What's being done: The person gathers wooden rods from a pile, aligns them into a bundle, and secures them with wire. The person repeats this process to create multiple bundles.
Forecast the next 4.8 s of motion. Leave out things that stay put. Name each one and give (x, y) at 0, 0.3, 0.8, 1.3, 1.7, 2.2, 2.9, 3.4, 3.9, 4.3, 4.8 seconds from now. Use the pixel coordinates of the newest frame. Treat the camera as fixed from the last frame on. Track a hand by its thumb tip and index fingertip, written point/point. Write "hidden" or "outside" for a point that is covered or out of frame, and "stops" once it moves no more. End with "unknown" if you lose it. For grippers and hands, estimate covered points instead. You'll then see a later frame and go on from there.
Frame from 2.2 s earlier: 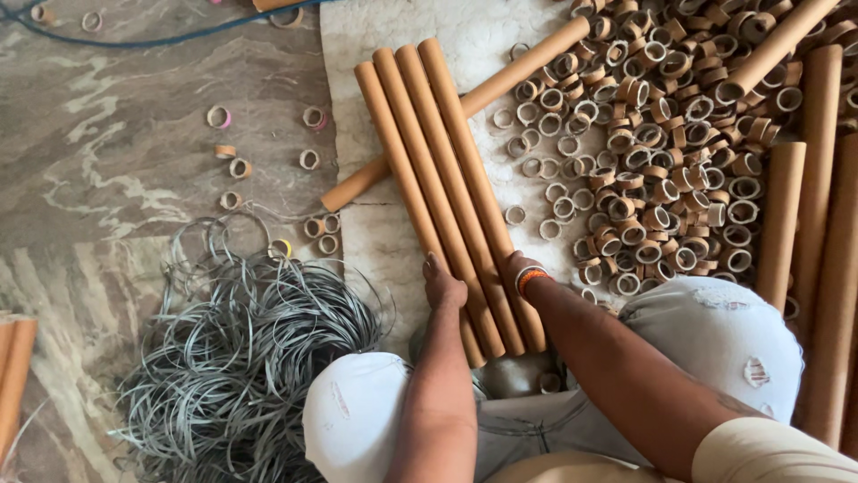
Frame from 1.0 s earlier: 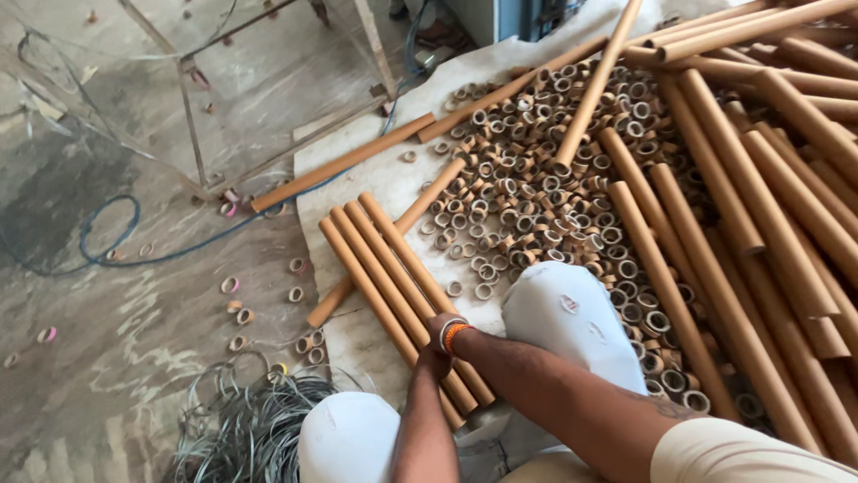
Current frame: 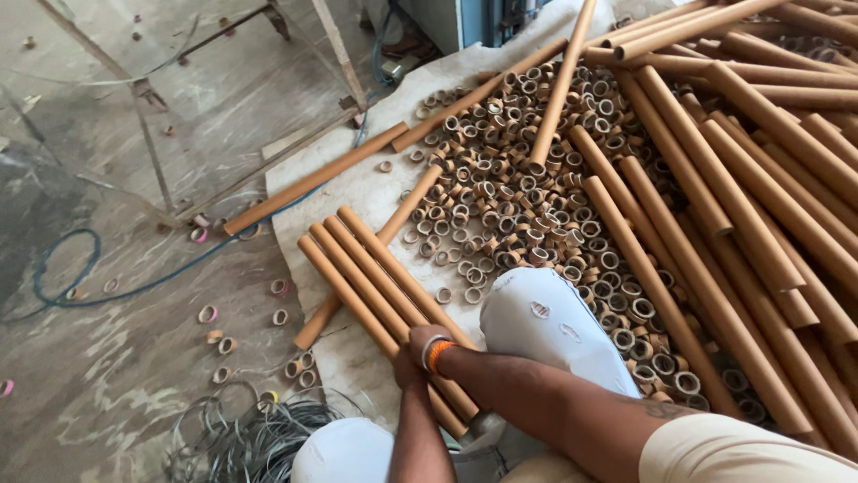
long brown tube: (658, 294) (658, 294) (658, 294) (658, 294) (679, 277) (677, 282) (655, 278) (624, 279) (547, 279) (498, 233) (365, 247)
long brown tube: (713, 295) (713, 295) (713, 295) (713, 295) (713, 295) (733, 289) (684, 292) (648, 286) (604, 295) (521, 208) (399, 224)
left hand: (412, 334)/(414, 340) (395, 296)/(400, 291) (489, 331)/(517, 294) (446, 352)/(438, 356) (455, 359)/(451, 355) (459, 358)/(452, 353) (465, 361)/(455, 355) (472, 356)/(459, 348) (471, 341)/(462, 337) (457, 298)/(459, 279) (424, 298)/(381, 287)
right hand: (406, 350)/(415, 347) (392, 268)/(394, 260) (489, 258)/(488, 245) (600, 365)/(605, 354) (689, 349)/(720, 347) (715, 343)/(762, 330) (663, 341)/(684, 347) (635, 335)/(625, 342) (615, 311)/(602, 322) (548, 243)/(526, 255) (416, 286)/(417, 270)

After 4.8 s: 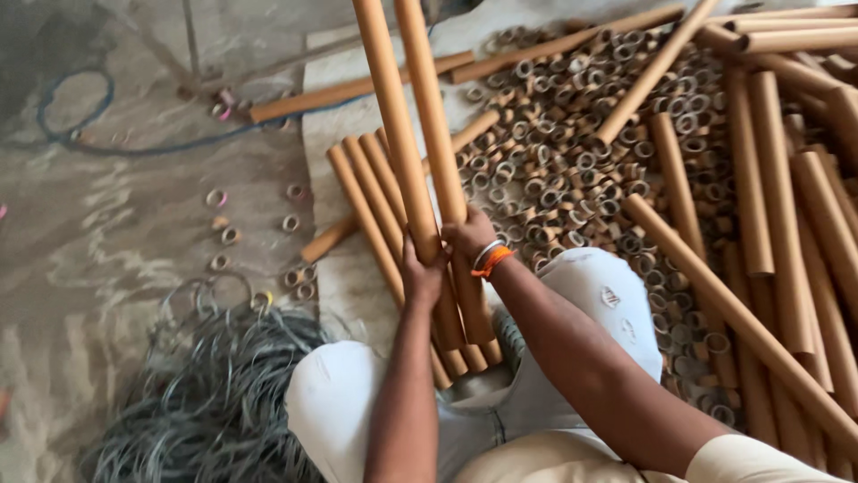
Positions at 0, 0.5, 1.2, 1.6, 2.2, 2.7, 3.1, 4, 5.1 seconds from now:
long brown tube: (409, 174) (374, 242) (387, 243) (379, 235) (392, 229) (399, 230) (400, 228) (400, 255) (400, 255)
long brown tube: (444, 161) (442, 237) (440, 239) (439, 236) (429, 234) (426, 230) (424, 223) (423, 249) (423, 249)
long brown tube: (722, 389) (722, 389) (722, 389) (722, 389) (722, 389) (722, 389) (722, 389) (722, 389) (636, 300)
left hand: (452, 244)/(410, 221) (419, 277)/(383, 277) (427, 284)/(390, 279) (423, 280)/(387, 275) (435, 286)/(403, 284) (438, 299)/(420, 300) (437, 291)/(417, 289) (470, 302)/(453, 294) (476, 306)/(463, 296)
right hand: (445, 229)/(449, 214) (441, 276)/(455, 270) (438, 276)/(455, 272) (439, 276)/(455, 271) (437, 284)/(453, 273) (448, 275)/(452, 268) (441, 285)/(451, 266) (712, 351)/(727, 330) (609, 357)/(618, 348)

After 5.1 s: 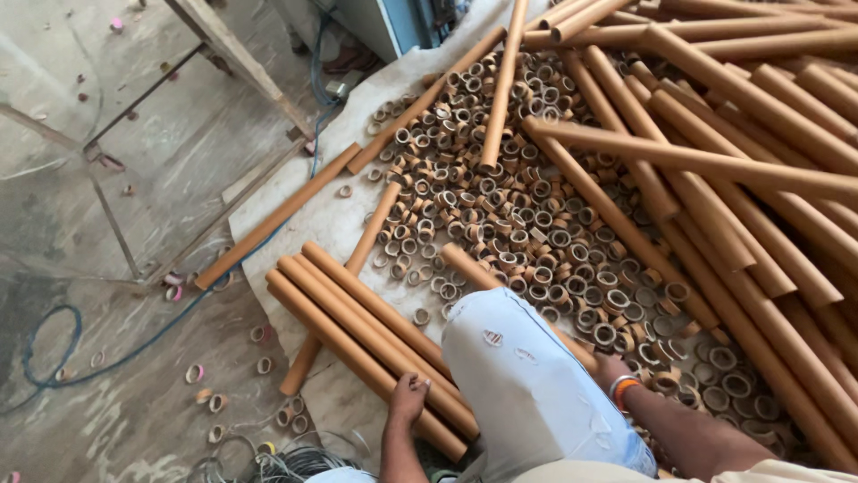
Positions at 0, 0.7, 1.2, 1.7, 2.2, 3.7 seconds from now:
long brown tube: (543, 326) (300, 211) (324, 271) (344, 283) (376, 310) (371, 309)
long brown tube: (697, 161) (697, 161) (697, 161) (697, 161) (697, 161) (591, 250)
left hand: (432, 377)/(419, 370) (424, 369)/(407, 355) (459, 382)/(451, 371) (452, 398)/(430, 382) (402, 376)/(371, 370) (429, 394)/(409, 369)
right hand: (579, 370)/(586, 355) (322, 278)/(329, 249) (365, 329)/(372, 302) (383, 337)/(390, 316) (398, 351)/(408, 335) (588, 281)/(599, 272)

